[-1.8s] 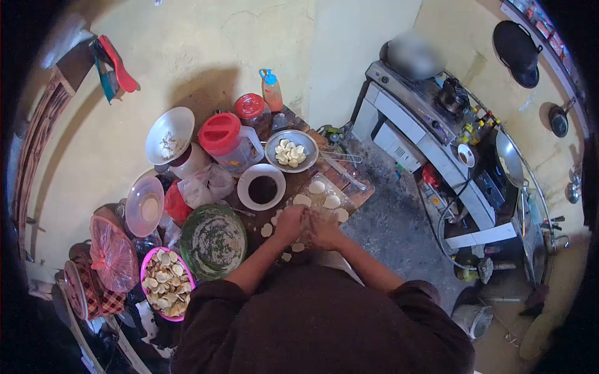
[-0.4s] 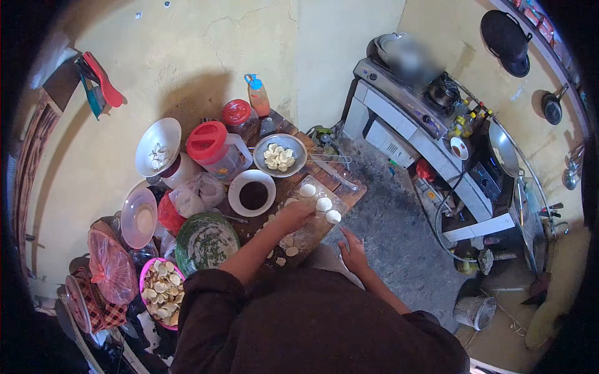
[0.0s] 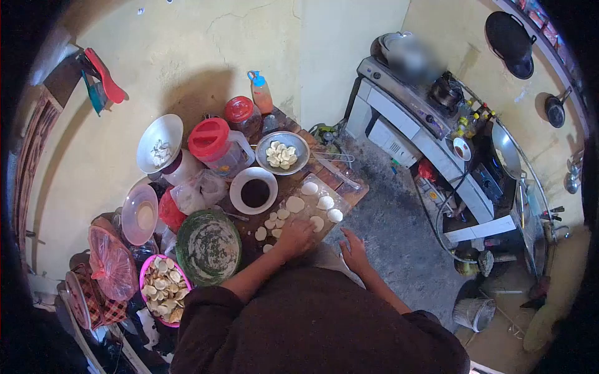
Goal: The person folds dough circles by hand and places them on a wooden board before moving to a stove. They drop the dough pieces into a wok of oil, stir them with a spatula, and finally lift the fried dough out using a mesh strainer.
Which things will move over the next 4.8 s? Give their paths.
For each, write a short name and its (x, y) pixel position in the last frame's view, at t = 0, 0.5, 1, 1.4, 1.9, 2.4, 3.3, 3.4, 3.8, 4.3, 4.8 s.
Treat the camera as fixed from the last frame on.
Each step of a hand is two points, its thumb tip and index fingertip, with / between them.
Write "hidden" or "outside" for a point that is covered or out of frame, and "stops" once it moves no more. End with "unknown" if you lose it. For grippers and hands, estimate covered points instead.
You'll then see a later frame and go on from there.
left hand: (310, 244)/(313, 226) (322, 261)/(322, 222) (317, 259)/(317, 218) (320, 261)/(321, 222) (317, 258)/(318, 221) (316, 253)/(315, 215) (313, 259)/(317, 221) (313, 258)/(316, 220) (306, 238)/(305, 209) (267, 226)/(273, 214) (265, 231)/(271, 221)

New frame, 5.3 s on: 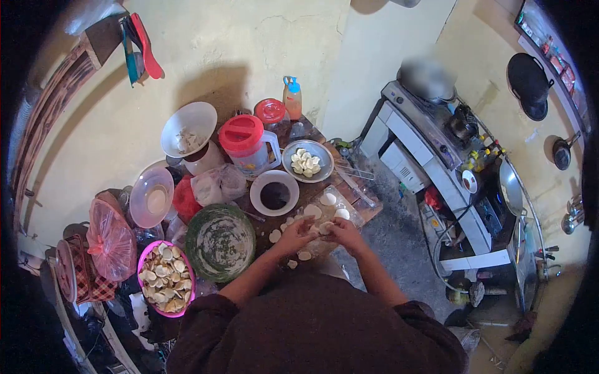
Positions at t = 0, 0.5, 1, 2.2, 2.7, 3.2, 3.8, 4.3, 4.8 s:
left hand: (316, 234)/(315, 222) (289, 252)/(289, 246) (280, 255)/(279, 249) (290, 238)/(292, 227) (291, 237)/(293, 228) (299, 248)/(304, 235) (309, 268)/(310, 237) stops
right hand: (329, 224)/(326, 221) (325, 229)/(323, 225) (312, 250)/(310, 236) (308, 256)/(309, 236) (305, 256)/(303, 237) (309, 259)/(308, 238) (312, 258)/(311, 234) (315, 264)/(312, 240) (315, 256)/(313, 237)

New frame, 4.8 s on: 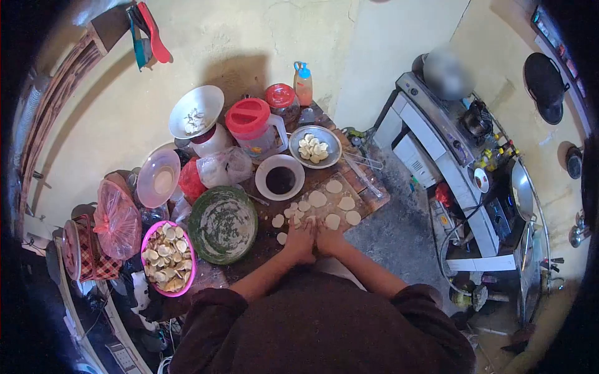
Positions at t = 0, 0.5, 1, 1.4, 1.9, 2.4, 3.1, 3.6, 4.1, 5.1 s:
left hand: (308, 258)/(313, 223) (303, 247)/(309, 215) (291, 237)/(297, 214) (294, 233)/(302, 214) (295, 234)/(304, 217) (287, 230)/(300, 217) (296, 229)/(302, 214) (305, 225)/(310, 211) (305, 219)/(304, 205) (307, 216)/(308, 205)
right hand: (316, 244)/(316, 224) (314, 239)/(314, 221) (301, 244)/(310, 220) stops

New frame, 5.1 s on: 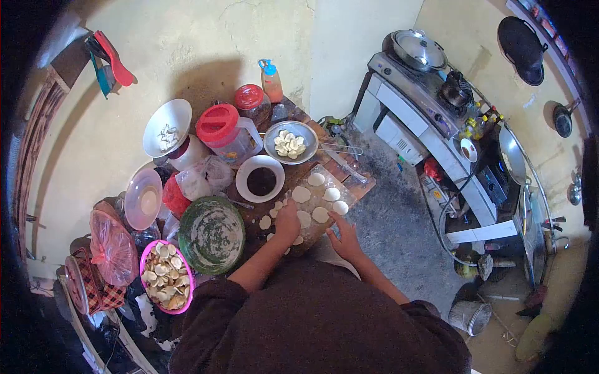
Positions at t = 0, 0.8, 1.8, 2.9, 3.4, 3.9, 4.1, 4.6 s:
small dough circle: (298, 240) (298, 240) (298, 240) hidden hidden hidden (294, 224) (297, 224)
left hand: (292, 213)/(292, 202) (298, 214)/(289, 201) (283, 226)/(284, 210) (275, 225)/(277, 212) (280, 225)/(278, 211) (285, 224)/(283, 220) (294, 226)/(293, 224) (295, 226)/(293, 220)
right hand: (327, 230)/(331, 214) (311, 222)/(308, 209) (303, 232)/(297, 219) (293, 247)/(291, 226) (299, 236)/(296, 218) (301, 236)/(300, 223) (300, 225)/(293, 225) (302, 223)/(297, 221)

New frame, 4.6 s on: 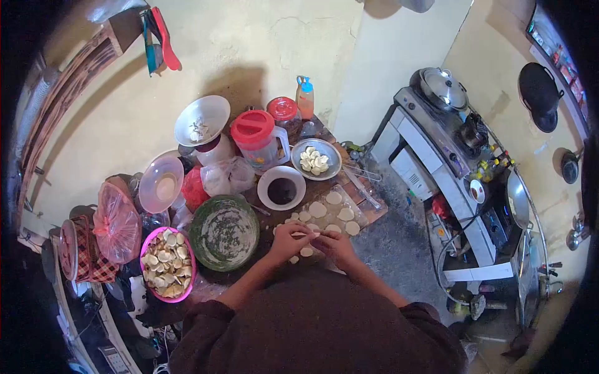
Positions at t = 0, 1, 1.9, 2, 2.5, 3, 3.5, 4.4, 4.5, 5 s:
small dough circle: (313, 236) (316, 239) (352, 240) (356, 243) (354, 235) (370, 249) (328, 244) hidden hidden hidden
left hand: (312, 236)/(310, 231) (314, 238)/(312, 234) (351, 245)/(351, 238) (358, 251)/(356, 245) (350, 232)/(352, 232) (375, 246)/(373, 245) (331, 243)/(328, 243) (339, 228)/(342, 215) (339, 229)/(342, 213) (345, 231)/(340, 221)
right hand: (319, 234)/(314, 233) (319, 238)/(317, 241) (359, 241)/(357, 235) (359, 244)/(357, 239) (360, 240)/(363, 238) (375, 247)/(374, 246) (367, 248)/(361, 245) (388, 338)/(388, 337) (386, 332)/(386, 333) (407, 324)/(404, 325)

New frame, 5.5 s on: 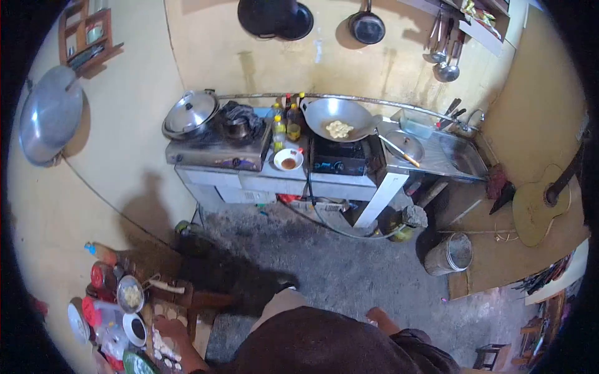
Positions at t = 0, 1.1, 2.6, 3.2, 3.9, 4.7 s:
metal spatula with wooden handle: (390, 145) (383, 140) (356, 130) (359, 119) (355, 131) (362, 116)
left hand: (167, 324)/(155, 321) (287, 292)/(285, 296) (325, 279)/(322, 283) (323, 273)/(317, 278) (321, 310)/(311, 308) (312, 296)/(305, 298)
right hand: (366, 320)/(366, 318) (409, 161)/(411, 153) (370, 127)/(368, 130) (382, 124)/(376, 121) (371, 128)/(364, 129) (381, 124)/(376, 122)

